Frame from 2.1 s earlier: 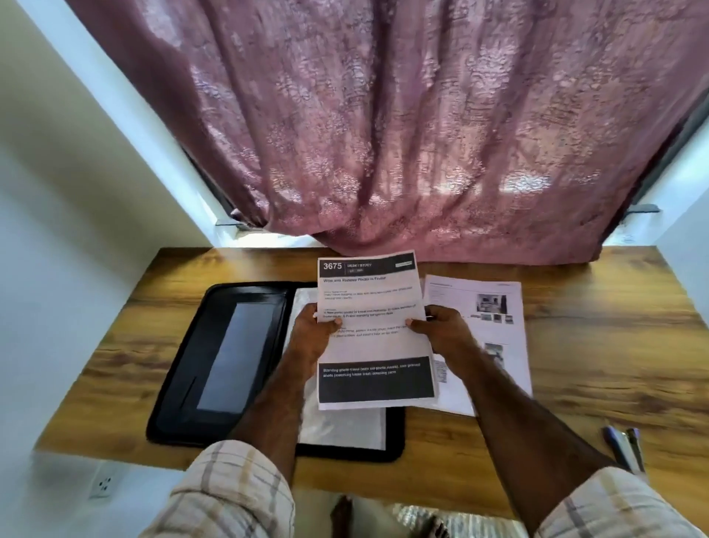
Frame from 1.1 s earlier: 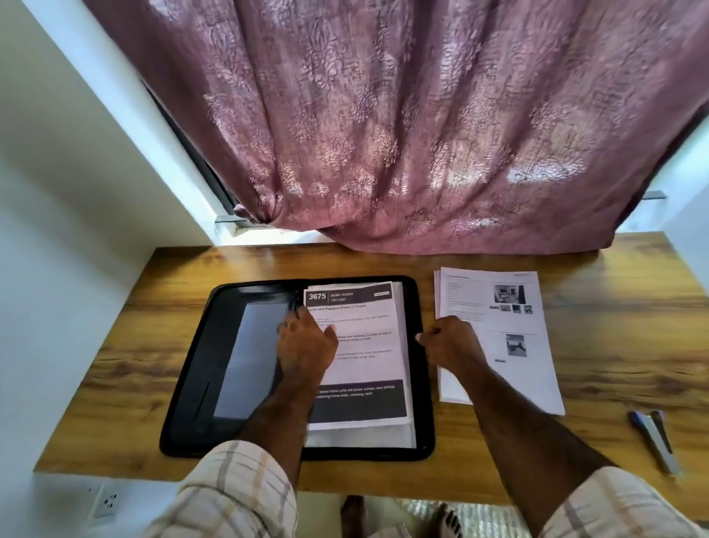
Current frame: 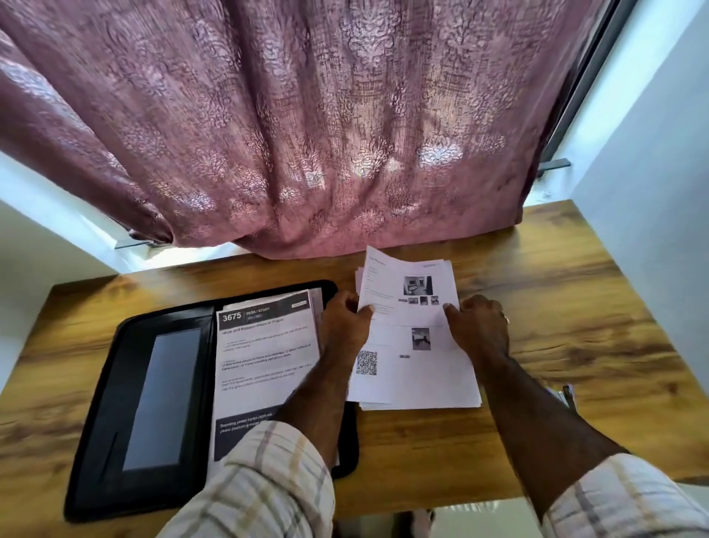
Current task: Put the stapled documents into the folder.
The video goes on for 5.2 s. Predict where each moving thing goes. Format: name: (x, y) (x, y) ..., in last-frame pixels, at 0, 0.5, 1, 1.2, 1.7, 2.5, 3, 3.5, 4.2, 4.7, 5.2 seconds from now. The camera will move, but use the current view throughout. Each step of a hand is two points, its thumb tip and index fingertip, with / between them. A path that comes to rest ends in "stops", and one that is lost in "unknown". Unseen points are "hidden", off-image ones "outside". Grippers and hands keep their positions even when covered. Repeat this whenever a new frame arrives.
stapled document with photos and QR code: (411, 329) (358, 309) (278, 366) (277, 371) (276, 371) (267, 367) (267, 367) (267, 367) hidden hidden hidden
stapled text document: hidden (394, 339) (394, 339) (394, 339) (394, 339) (394, 339) (406, 334) (400, 335) (266, 375) stops
left hand: (375, 306)/(364, 304) (311, 295)/(306, 285) (225, 356)/(214, 346) (221, 368)/(214, 358) (224, 361)/(219, 353) (336, 321)/(321, 316) (372, 319)/(356, 317) (364, 311)/(361, 297) (223, 358)/(213, 346) (216, 353)/(202, 347) (361, 326)/(345, 319)
right hand: (446, 303)/(464, 310) (389, 294)/(389, 288) (300, 349)/(311, 341) (297, 359)/(314, 344) (308, 350)/(322, 361) (410, 321)/(425, 327) (441, 328)/(459, 328) (427, 309)/(429, 317) (297, 352)/(313, 349) (305, 351)/(321, 349) (429, 343)/(461, 330)

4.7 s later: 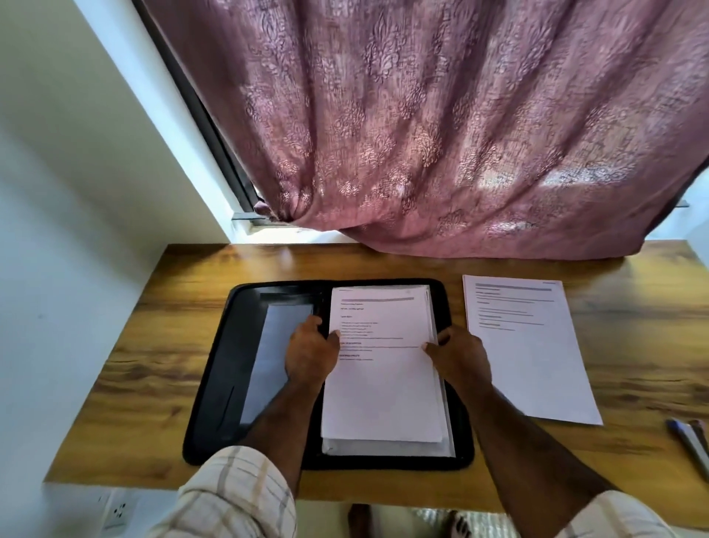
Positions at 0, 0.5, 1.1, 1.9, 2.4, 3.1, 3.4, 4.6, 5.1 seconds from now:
stapled text document: (526, 344) (526, 344) (537, 348) (544, 353) (528, 361) (469, 303) (396, 318) (391, 362) (380, 358)
left hand: (337, 329)/(320, 322) (486, 325)/(464, 317) (496, 330)/(482, 328) (512, 304)/(502, 311) (505, 328)/(504, 319) (438, 280)/(433, 267) (365, 301)/(360, 281) (368, 320)/(341, 312) (499, 320)/(472, 315)
right hand: (423, 341)/(438, 342) (550, 354)/(581, 347) (562, 341)/(585, 345) (564, 332)/(578, 328) (518, 282)/(510, 275) (490, 209)/(497, 208) (422, 302)/(418, 293) (466, 330)/(472, 339) (569, 344)/(586, 340)

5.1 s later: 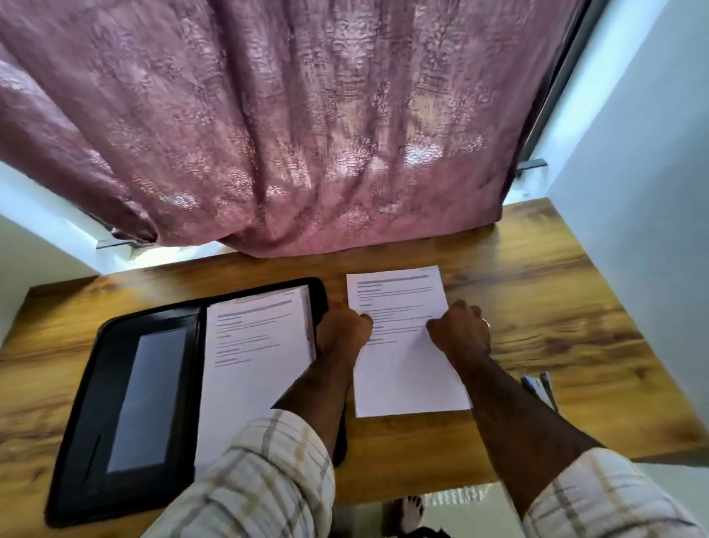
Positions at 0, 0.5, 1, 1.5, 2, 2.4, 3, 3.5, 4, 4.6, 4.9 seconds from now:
stapled text document: (403, 338) (406, 336) (397, 322) (263, 323) (253, 380) (256, 374) (257, 374) (261, 371) (255, 375) stops
left hand: (368, 311)/(348, 309) (371, 309)/(361, 309) (361, 299)/(348, 282) (209, 300)/(210, 284) (213, 364)/(202, 343) (220, 362)/(203, 345) (213, 357)/(203, 360) (215, 326)/(205, 331) (201, 350)/(186, 355) (118, 466)/(105, 477) (52, 485)/(20, 495)
right hand: (431, 323)/(451, 315) (435, 310)/(438, 309) (429, 314)/(428, 303) (307, 285)/(312, 284) (295, 353)/(309, 346) (296, 352)/(310, 341) (300, 344)/(311, 352) (297, 321)/(311, 322) (299, 347)/(311, 354) (213, 433)/(227, 423) (129, 468)/(141, 464)

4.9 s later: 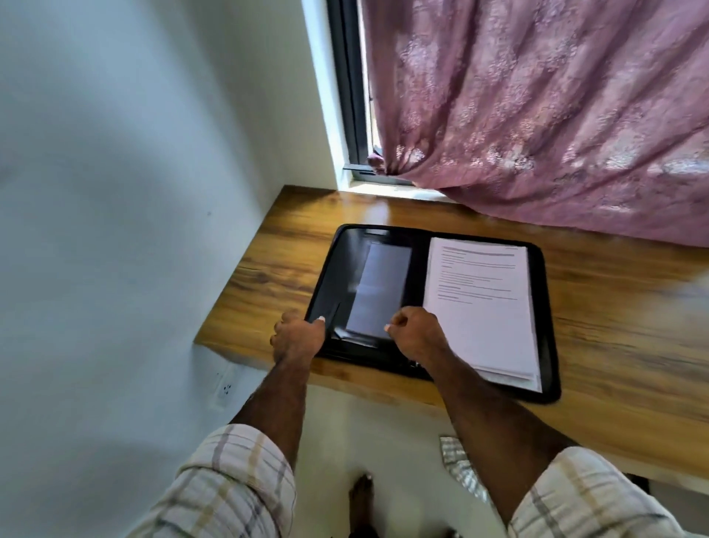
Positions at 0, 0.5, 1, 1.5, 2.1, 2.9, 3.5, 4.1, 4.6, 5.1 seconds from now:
black zip folder: (421, 305) (422, 303) (452, 306) (496, 310) (480, 304) (452, 313) (459, 275) (461, 226) (482, 211) (492, 201)
left hand: (322, 318)/(292, 318) (306, 292)/(316, 306) (448, 265)/(443, 277) (486, 310)/(447, 298) (484, 291)/(454, 286) (449, 269)/(447, 258) (441, 231)/(451, 218) (438, 207)/(423, 196) (457, 201)/(428, 197) (464, 199)/(436, 204)
right hand: (386, 328)/(393, 329) (353, 263)/(358, 291) (491, 222)/(472, 257) (564, 312)/(574, 325) (548, 328)/(552, 333) (561, 242)/(558, 232) (568, 230)/(561, 213) (565, 208)/(562, 203) (541, 217)/(539, 206) (573, 270)/(568, 269)

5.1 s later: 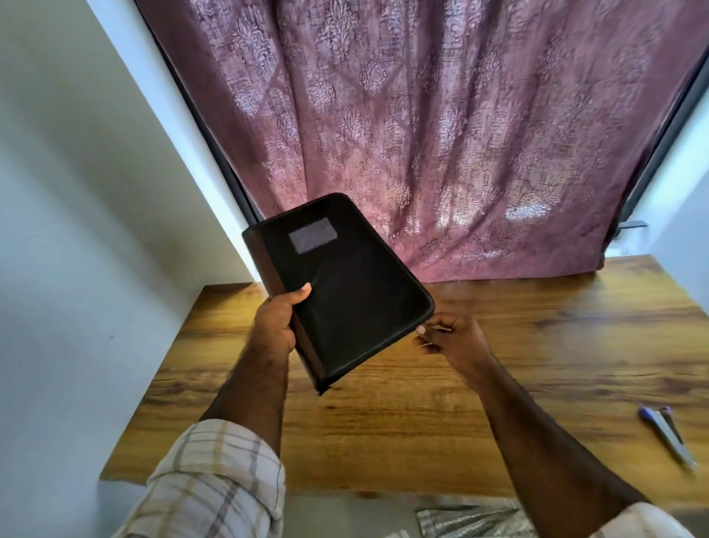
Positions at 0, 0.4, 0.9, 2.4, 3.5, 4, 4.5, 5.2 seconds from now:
black zip folder: (338, 286) (332, 268) (313, 287) (249, 358) (229, 362) (216, 357) stops
blue and silver stapler: (667, 435) (667, 435) (667, 435) (667, 435) (667, 435) (667, 435) (677, 423) (510, 391)
left hand: (319, 288)/(306, 293) (331, 284)/(313, 289) (316, 301)/(297, 309) (191, 334)/(187, 333) (198, 336)/(178, 336) (382, 347)/(366, 340) (603, 412)/(579, 388) (474, 402)/(464, 356)
right hand: (421, 330)/(418, 329) (417, 323)/(408, 311) (392, 379)/(384, 376) (276, 314)/(292, 324) (246, 334)/(264, 342) (426, 355)/(434, 367) (661, 444)/(680, 432) (515, 402)/(511, 398)

